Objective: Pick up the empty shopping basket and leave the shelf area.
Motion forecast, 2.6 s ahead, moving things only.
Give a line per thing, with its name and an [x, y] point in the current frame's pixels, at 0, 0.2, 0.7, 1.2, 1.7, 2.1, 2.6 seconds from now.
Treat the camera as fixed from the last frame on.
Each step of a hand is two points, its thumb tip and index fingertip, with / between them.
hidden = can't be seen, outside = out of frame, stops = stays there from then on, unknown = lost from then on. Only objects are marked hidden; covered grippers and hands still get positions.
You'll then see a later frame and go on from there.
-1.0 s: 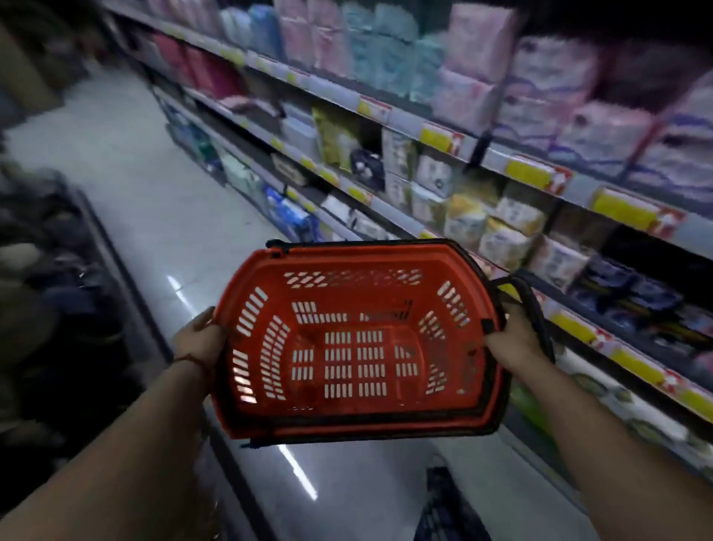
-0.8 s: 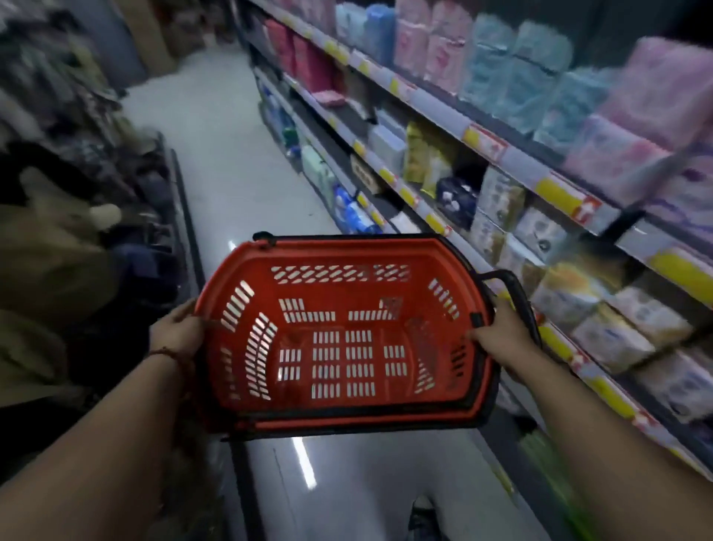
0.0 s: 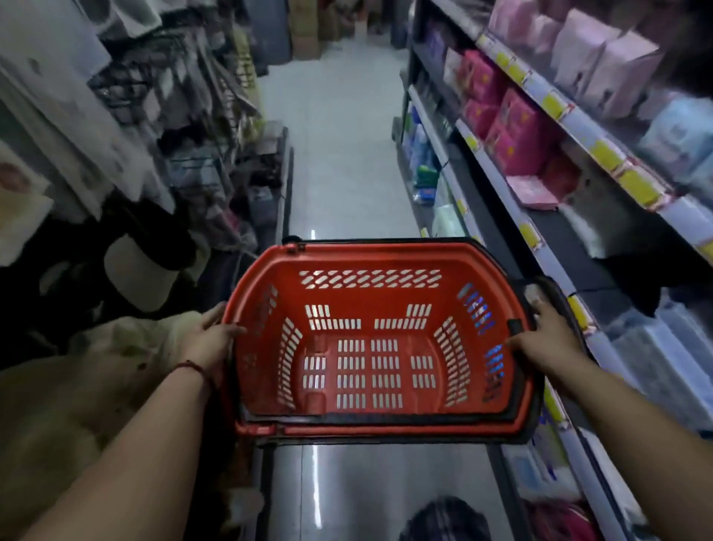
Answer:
red plastic shopping basket: [373, 341] [375, 252] [360, 128] [344, 71] [339, 56] [336, 88] [338, 108]
left hand: [249, 331]/[231, 303] [278, 247]/[263, 228] [292, 131]/[277, 124] [298, 64]/[289, 60] [302, 56]/[297, 52] [308, 89]/[302, 94] [314, 107]/[308, 109]
right hand: [508, 346]/[517, 308] [475, 253]/[478, 234] [425, 116]/[428, 106] [391, 65]/[398, 61] [375, 52]/[380, 47] [362, 80]/[370, 81] [363, 104]/[370, 104]

